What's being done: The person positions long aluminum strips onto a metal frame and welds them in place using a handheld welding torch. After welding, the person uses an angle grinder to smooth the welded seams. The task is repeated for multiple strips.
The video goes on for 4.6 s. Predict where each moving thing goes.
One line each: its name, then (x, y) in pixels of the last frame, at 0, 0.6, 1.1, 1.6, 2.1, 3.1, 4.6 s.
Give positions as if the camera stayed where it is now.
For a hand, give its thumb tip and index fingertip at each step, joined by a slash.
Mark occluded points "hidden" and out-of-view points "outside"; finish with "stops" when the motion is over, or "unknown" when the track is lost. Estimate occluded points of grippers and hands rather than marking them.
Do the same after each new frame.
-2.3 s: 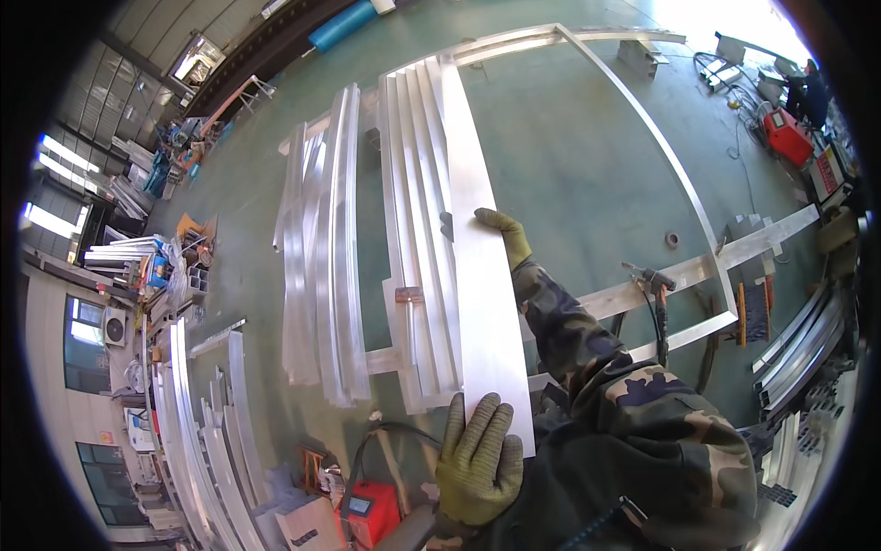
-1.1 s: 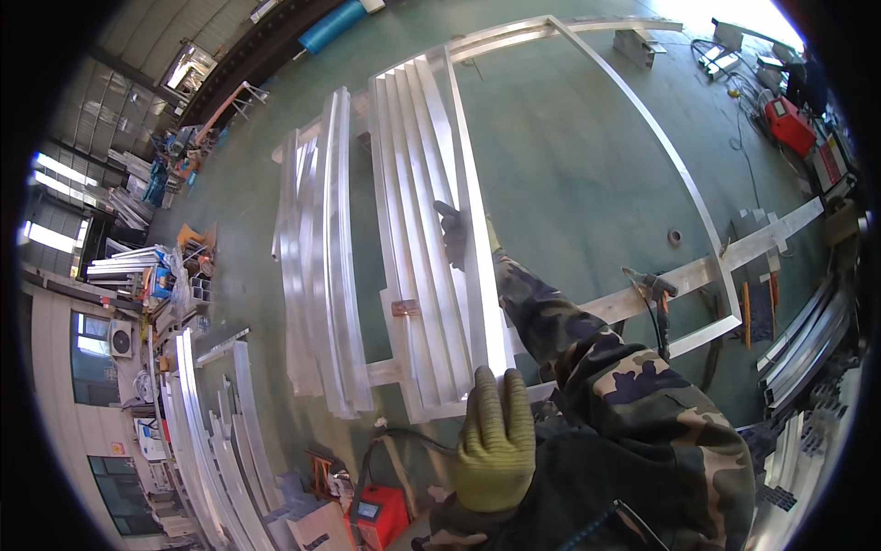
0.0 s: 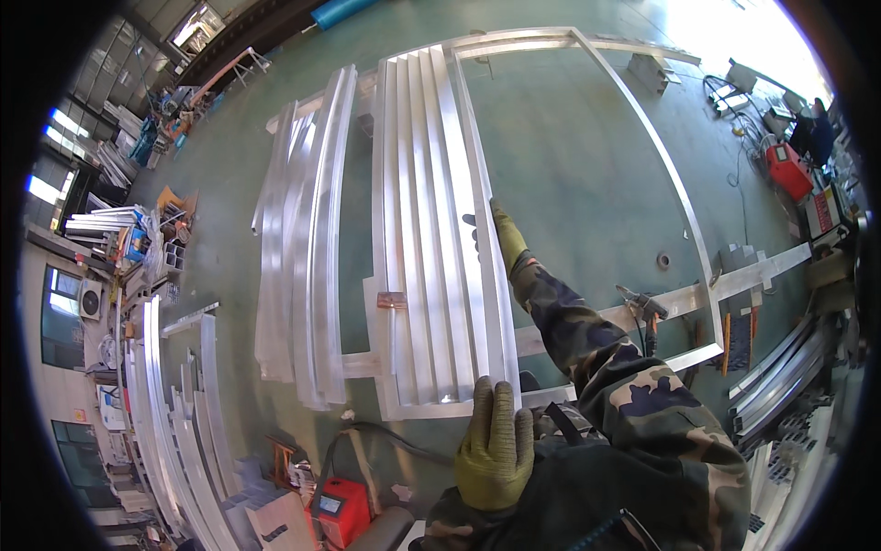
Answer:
long aluminum strip: (487, 227) (469, 233) (478, 227) (497, 217) (500, 214) (513, 294) (517, 331)
left hand: (524, 412)/(510, 387) (481, 413)/(462, 392) (493, 415)/(478, 396) (523, 395)/(504, 382) (537, 400)/(519, 383) (516, 377)/(503, 371) (523, 366)/(501, 372)
right hand: (493, 200)/(468, 217) (484, 208)/(480, 214) (485, 241)/(495, 253) (504, 261)/(510, 275) (512, 270)/(517, 276) (529, 387)/(533, 391) (528, 382)/(533, 389)

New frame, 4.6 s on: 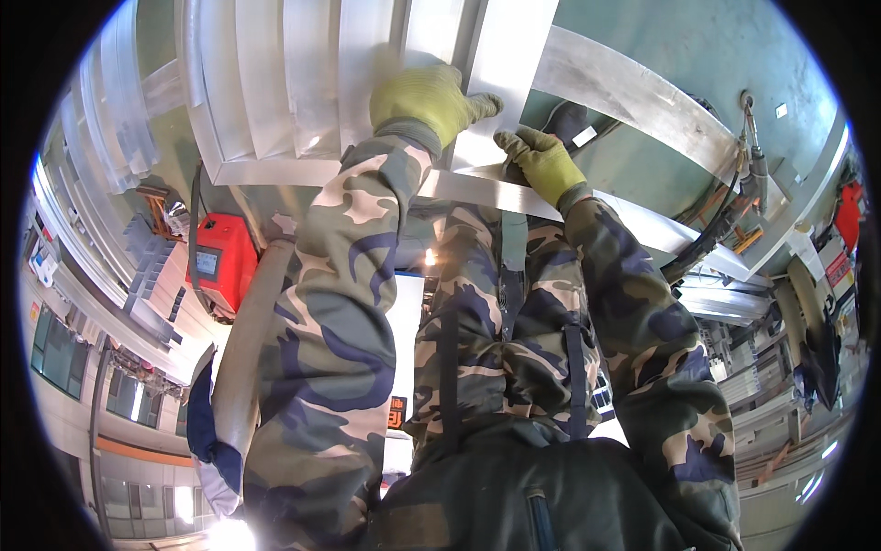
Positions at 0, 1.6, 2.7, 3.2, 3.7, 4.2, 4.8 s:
long aluminum strip: (515, 21) hidden hidden hidden outside outside (503, 23)
left hand: (503, 107)/(444, 92) (479, 117)/(440, 109) (474, 118)/(434, 111) (502, 108)/(465, 100) (490, 101)/(445, 94) (486, 98)/(444, 106) (478, 92)/(434, 104)
right hand: (496, 135)/(497, 145) (500, 94)/(472, 122) (481, 100)/(457, 128) (494, 105)/(482, 114) (502, 116)/(489, 123) (498, 116)/(487, 122) (490, 116)/(480, 125)

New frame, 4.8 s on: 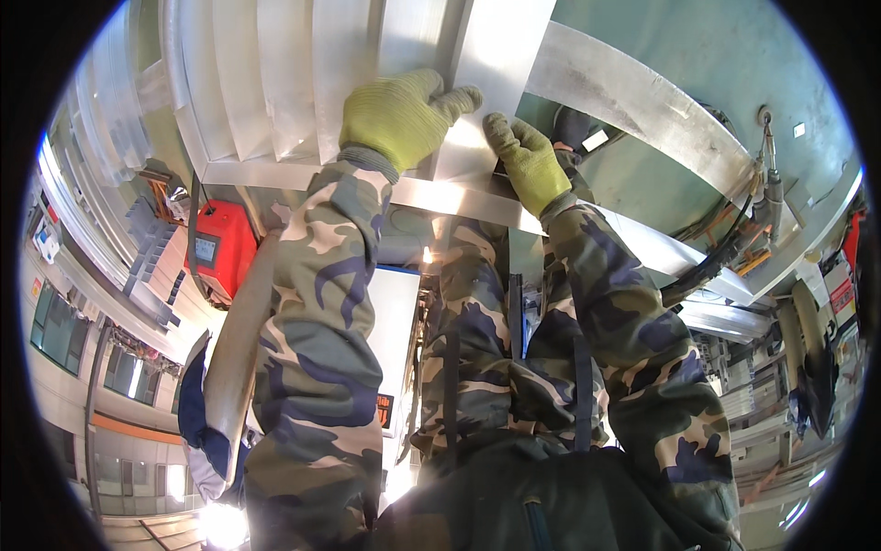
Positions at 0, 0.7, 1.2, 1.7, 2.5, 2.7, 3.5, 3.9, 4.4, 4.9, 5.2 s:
long aluminum strip: (509, 21) (517, 15) (518, 15) (522, 23) (530, 21) (530, 13) (500, 26) outside outside outside outside
handheld welding torch: (772, 186) (772, 186) (772, 186) (772, 186) (772, 186) (772, 186) (772, 186) (756, 187) (774, 197) (773, 159) (745, 165)
left hand: (477, 96)/(430, 107) (487, 112)/(428, 108) (481, 112)/(432, 108) (487, 112)/(434, 97) (490, 109)/(441, 96) (487, 105)/(436, 94) (481, 106)/(425, 92) (456, 114)/(414, 104) (462, 114)/(404, 90) (468, 108)/(411, 85) (484, 107)/(434, 91)
right hand: (491, 123)/(481, 129) (541, 113)/(517, 101) (517, 103)/(509, 99) (505, 118)/(507, 107) (487, 103)/(517, 93) (499, 107)/(521, 96) (755, 240)/(744, 215) (744, 239)/(743, 231) (761, 226)/(754, 224) (775, 220)/(747, 161) (735, 232)/(723, 205)

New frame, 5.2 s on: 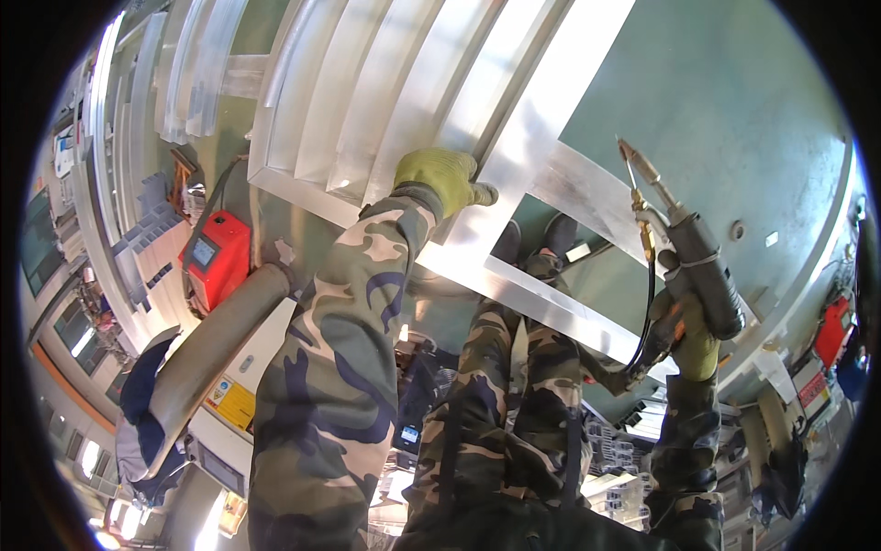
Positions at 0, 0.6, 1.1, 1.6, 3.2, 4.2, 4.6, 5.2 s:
long aluminum strip: (589, 28) (563, 69) (553, 85) (559, 84) (552, 100) (545, 109) (542, 112) (535, 118)
handheld welding torch: (699, 262) (628, 253) (530, 253) (527, 253) (512, 266) (523, 269) (530, 271) (535, 272)
right hand: (681, 309)/(674, 292) (645, 295)/(640, 272) (547, 285)/(546, 257) (546, 292)/(546, 268) (537, 294)/(534, 271) (552, 297)/(545, 270) (558, 297)/(555, 271) (564, 301)/(561, 276)

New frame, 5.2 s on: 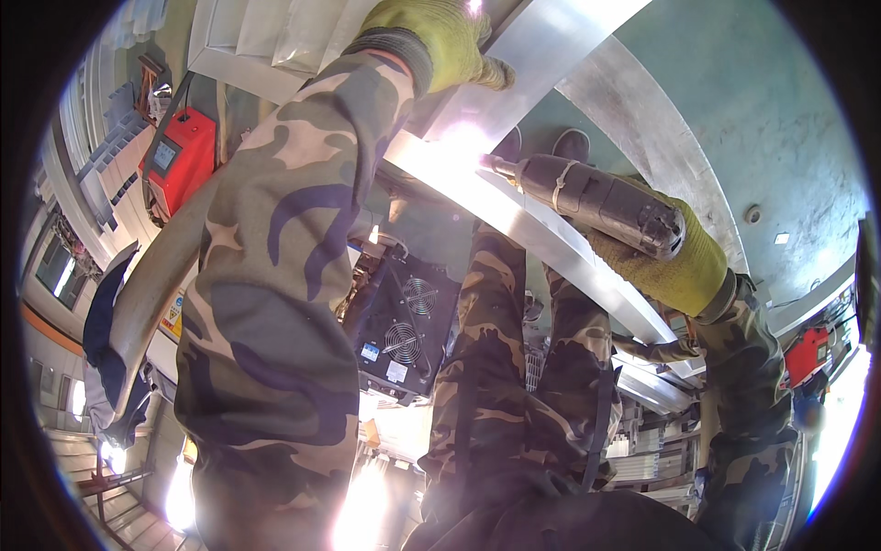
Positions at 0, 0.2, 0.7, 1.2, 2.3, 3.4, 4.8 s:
handheld welding torch: (595, 200) (599, 202) (711, 241) (727, 287) (744, 291) stops
left hand: (505, 82)/(456, 40) (503, 80)/(455, 39) (503, 85)/(453, 37) (467, 89)/(435, 56) (508, 83)/(475, 77) outside unknown
right hand: (598, 242)/(597, 207) (602, 244)/(599, 209) (695, 283)/(692, 272) (708, 301)/(703, 292) (681, 300)/(698, 295) (409, 103)/(448, 86) unknown

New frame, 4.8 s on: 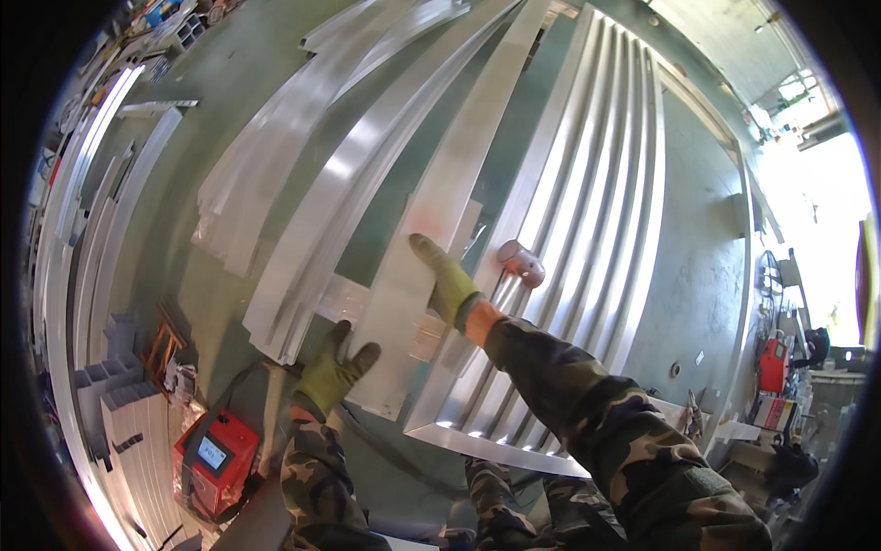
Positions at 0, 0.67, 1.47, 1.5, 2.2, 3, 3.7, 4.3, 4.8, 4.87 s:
long aluminum strip: (438, 207) (560, 208) (586, 236) (594, 233) (602, 216) (587, 252) (610, 210) stops
long aluminum strip: (337, 172) (337, 172) (370, 148) (378, 146) (611, 193) (635, 210) (786, 305) (816, 357) (821, 429) (812, 424)
left hand: (377, 350)/(347, 325) (507, 389)/(479, 357) (301, 296)/(260, 260) (302, 300)/(259, 262) (554, 399)/(504, 377) (561, 449)/(509, 439) (691, 513)/(671, 508) (738, 520)/(727, 510) (765, 515)/(753, 490) (761, 518)/(750, 491)
right hand: (419, 238)/(404, 249) (558, 281)/(541, 280) (603, 298)/(588, 298) (610, 299)/(594, 299) (593, 316)/(582, 306) (559, 364)/(564, 352) (715, 394)/(682, 413) (730, 447)/(726, 418) (770, 476)/(759, 443) (772, 484)/(760, 451)

